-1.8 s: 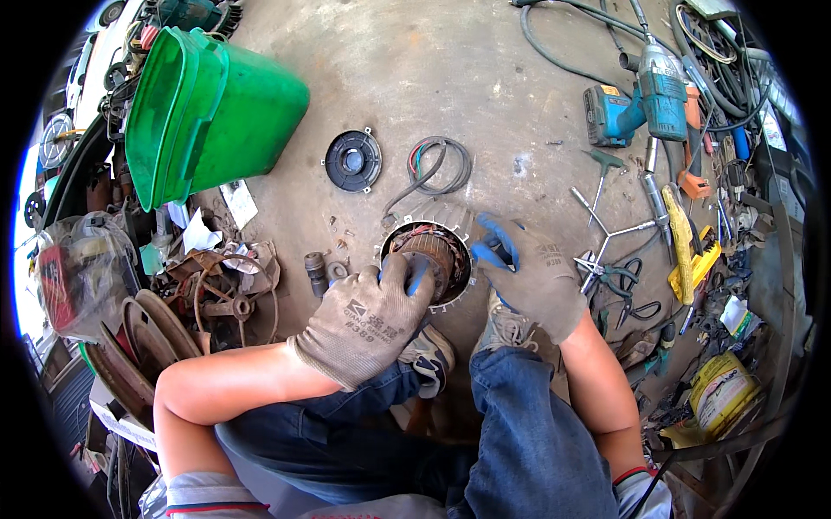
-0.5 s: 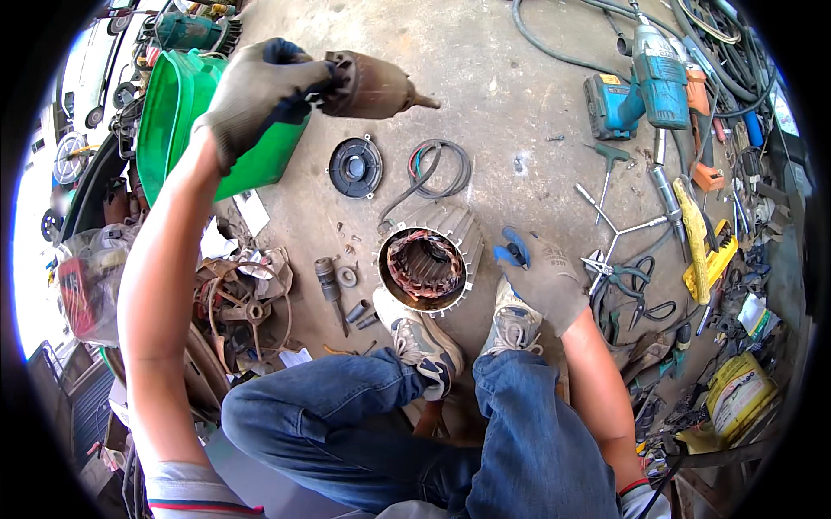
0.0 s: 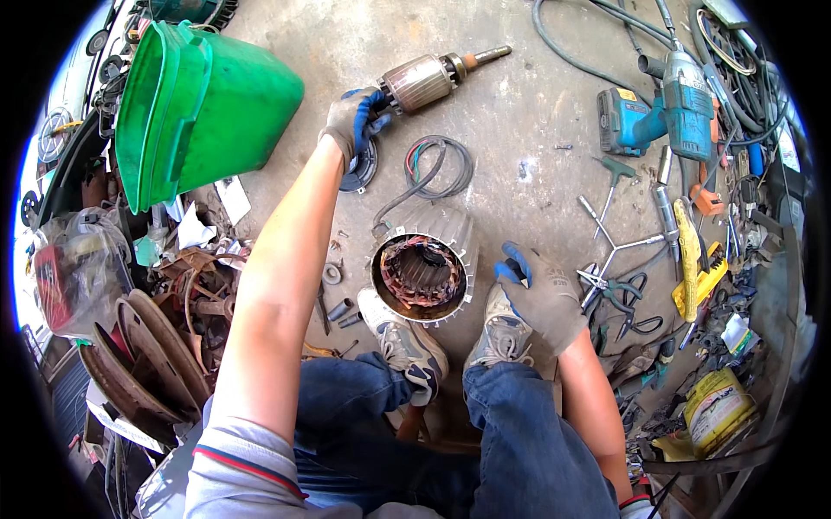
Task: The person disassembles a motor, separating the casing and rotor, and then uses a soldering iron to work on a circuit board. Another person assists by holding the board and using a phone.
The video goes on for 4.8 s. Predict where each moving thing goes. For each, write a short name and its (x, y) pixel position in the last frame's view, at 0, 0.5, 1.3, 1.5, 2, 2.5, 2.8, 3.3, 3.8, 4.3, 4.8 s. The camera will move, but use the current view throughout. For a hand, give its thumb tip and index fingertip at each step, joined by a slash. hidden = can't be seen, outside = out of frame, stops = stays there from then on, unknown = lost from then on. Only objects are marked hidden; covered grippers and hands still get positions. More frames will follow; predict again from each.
finned silver motor housing with cable: (425, 265) (425, 265) (425, 265) (425, 265) (425, 265) (425, 265) (425, 265) (427, 271) (425, 242) (434, 237) (443, 230)
left hand: (381, 114)/(387, 96) (395, 117)/(384, 109) (392, 114)/(377, 106) (392, 118)/(374, 107) (338, 223)/(329, 195) (376, 231)/(389, 222) (407, 278)/(391, 237) (399, 235)/(442, 245) (428, 283)/(452, 264) (456, 310)/(460, 296) (405, 267)/(401, 236)
right hand: (507, 271)/(515, 246) (500, 266)/(509, 241) (498, 267)/(507, 245) (498, 268)/(506, 244) (503, 263)/(511, 242) (489, 191)/(510, 160) (473, 177)/(492, 163) (478, 224)/(469, 223) (444, 245)/(416, 201) (464, 238)/(436, 205) (436, 252)/(453, 188)

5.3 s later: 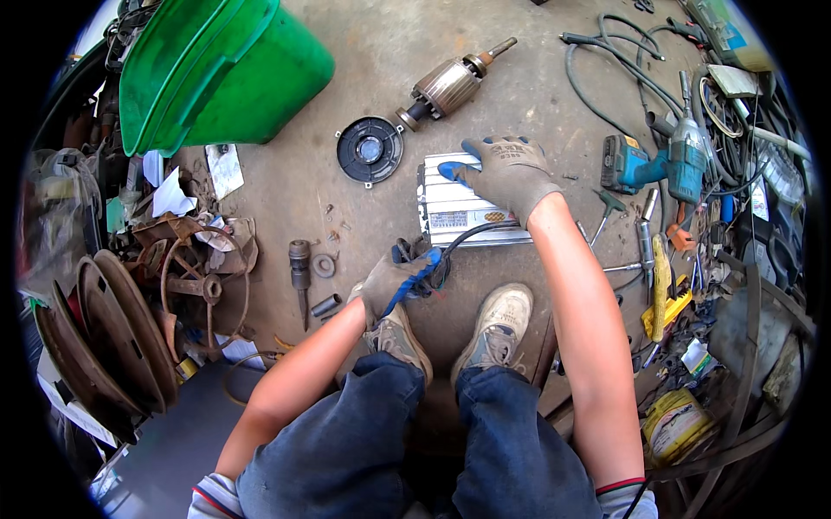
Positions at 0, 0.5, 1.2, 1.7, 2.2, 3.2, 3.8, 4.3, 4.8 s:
finned silver motor housing with cable: (474, 200) (474, 177) stops
black round motor end cap: (422, 201) (420, 175) hidden hidden hidden hidden hidden hidden hidden
wooden-handled sledge hammer: hidden hidden hidden (609, 392) (609, 392) (609, 392) (609, 392) (587, 391) (595, 387)
left hand: (431, 262)/(430, 253) (433, 267)/(431, 256) (450, 225)/(416, 161) (440, 204)/(411, 151) (426, 190)/(409, 145) (397, 233)/(386, 203) (363, 244)/(363, 223) (346, 244)/(345, 226) (276, 288)/(274, 279)
right hand: (454, 169)/(474, 149) (480, 134)/(489, 132) (497, 176)/(487, 141) (611, 207)/(605, 193) (592, 330)/(586, 340) (565, 339)/(582, 331) (563, 343)/(579, 332) (582, 388)/(587, 387) (590, 384)/(591, 389)

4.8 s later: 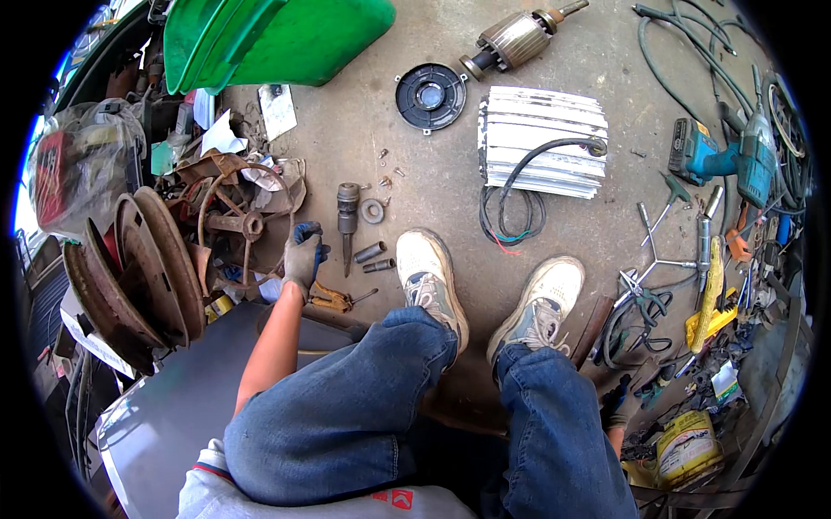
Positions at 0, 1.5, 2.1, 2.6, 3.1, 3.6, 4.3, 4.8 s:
finned silver motor housing with cable: (541, 141) (541, 141) (541, 141) (541, 141) (541, 141) (541, 141) (548, 140) (560, 153)
black round motor end cap: hidden (478, 141) (467, 145) (447, 156) (447, 156) (447, 156) (371, 136) (345, 135)
steel chisel with thick head: (348, 221) (633, 103) (567, 104) (531, 200) (337, 263) (324, 253) stops
wooden-handled sledge hammer: (626, 387) (738, 255) (705, 161) (670, 296) (612, 320) (597, 325) stops
left hand: (321, 231)/(321, 222) (638, 135)/(651, 78) (609, 136)/(616, 80) (558, 234)/(560, 156) (362, 263)/(349, 261) (390, 192)/(374, 173) (355, 151)/(357, 152) (341, 155)/(330, 152)
right hand: (621, 382)/(621, 388) (723, 278)/(713, 260) (706, 216)/(706, 193) (657, 314)/(658, 305) (600, 332)/(604, 334) (622, 279)/(629, 265) (546, 128)/(554, 94) (570, 31)/(575, 50)

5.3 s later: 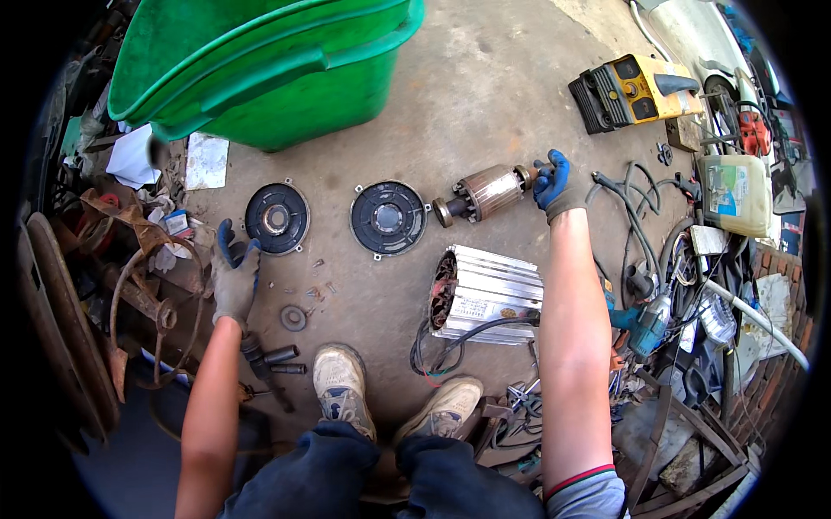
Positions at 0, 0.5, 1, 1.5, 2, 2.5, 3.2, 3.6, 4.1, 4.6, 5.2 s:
metal motor rotor with shaft: (491, 191) (484, 191) (476, 198) (462, 202) (392, 223) (361, 239) (387, 237) (389, 212) (355, 197) (409, 219) (316, 206)
black round motor end cap: (388, 217) (388, 217) (388, 217) (382, 218) (380, 219) (387, 219) (398, 226) (398, 226) (398, 226) (398, 226) (360, 216)
left hand: (252, 248)/(227, 224) (325, 250)/(313, 215) (363, 248)/(340, 196) (354, 240)/(342, 193) (360, 244)/(349, 192) (367, 240)/(360, 197) (380, 245)/(379, 179) (367, 198)/(379, 176) (330, 173)/(339, 146) (390, 180)/(397, 169) (274, 159)/(298, 155)
right hand: (552, 152)/(544, 159) (556, 160)/(547, 163) (577, 167)/(551, 174) (551, 158)/(529, 191) (470, 165)/(457, 201) (379, 195)/(393, 225) (364, 218)/(371, 209) (576, 289)/(575, 243) (606, 418)/(602, 414) (554, 433)/(553, 430) (566, 433)/(566, 436)

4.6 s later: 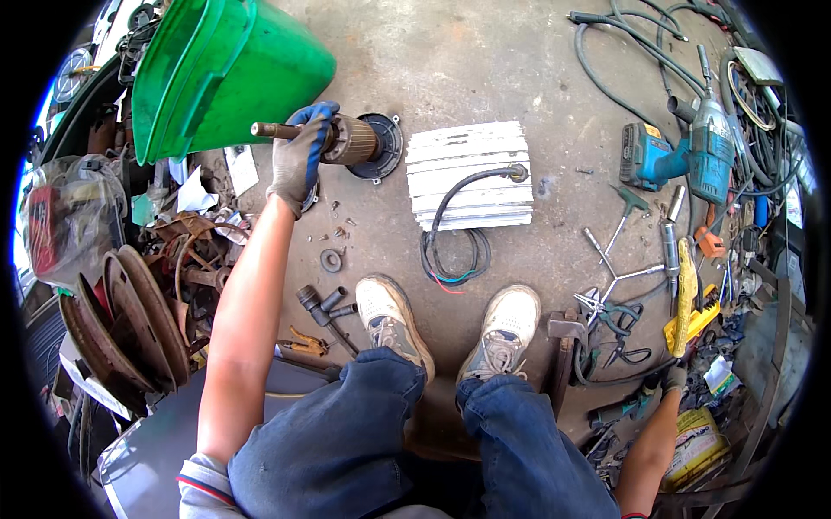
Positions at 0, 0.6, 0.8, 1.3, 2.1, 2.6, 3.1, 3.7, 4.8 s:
metal motor rotor with shaft: (348, 140) (286, 169) (292, 165) (329, 148) stops
black round motor end cap: (378, 147) (340, 163) (345, 159) (367, 156) stops
white marker pen: hidden hidden (696, 347) (608, 250) (517, 247) (615, 204) (528, 171) (501, 182) (505, 174)
left hand: (312, 118)/(319, 107) (241, 153)/(258, 141) (257, 160)/(263, 145) (325, 175)/(307, 166) (460, 277)/(456, 232) (436, 294)/(439, 260) (430, 259)/(420, 234) (442, 268)/(441, 230) (442, 266)/(441, 224)
right hand: (665, 351)/(664, 347) (677, 349)/(678, 352) (684, 347)/(689, 344) (594, 302)/(603, 257) (495, 263)/(497, 230) (606, 199)/(603, 161) (502, 167)/(497, 142) (479, 187)/(473, 166) (481, 180)/(473, 161)

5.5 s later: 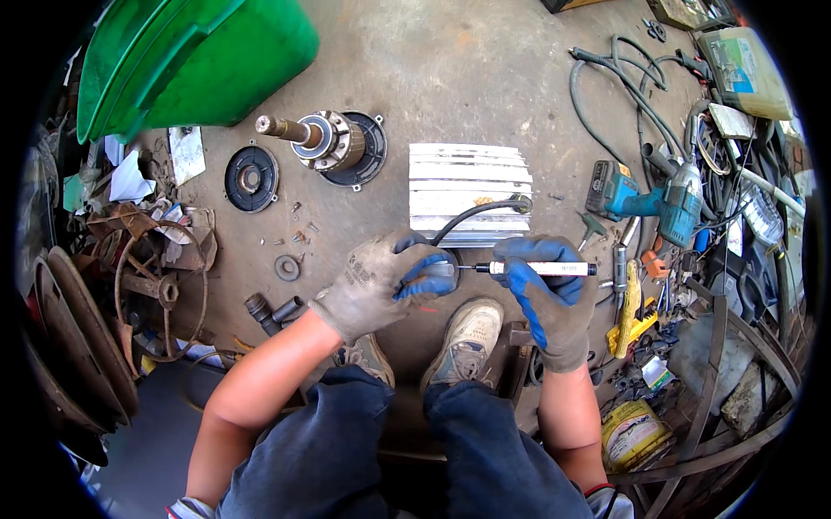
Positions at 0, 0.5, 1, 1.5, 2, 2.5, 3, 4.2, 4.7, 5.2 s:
white marker pen: (539, 269) (492, 274) (463, 276) (273, 271) hidden hidden hidden (269, 485) stops
white control panel circuit board: hidden hidden hidden hidden hidden hidden hidden (761, 379) (734, 374) (684, 365)
left hand: (423, 291)/(436, 253) (438, 311)/(444, 272) (393, 299)/(401, 267) (286, 292)/(287, 295) (250, 242)/(254, 235) outside (600, 503)/(606, 432) outside/(582, 495) (559, 515)/(579, 480) (485, 471)/(500, 412)
right hand: (511, 269)/(517, 246) (479, 289)/(481, 272) (459, 304)/(463, 267) (684, 471)/(684, 422) outside (636, 339)/(613, 241) (713, 250)/(675, 211) (745, 315)/(736, 291) (699, 354)/(722, 324) (592, 458)/(614, 427)

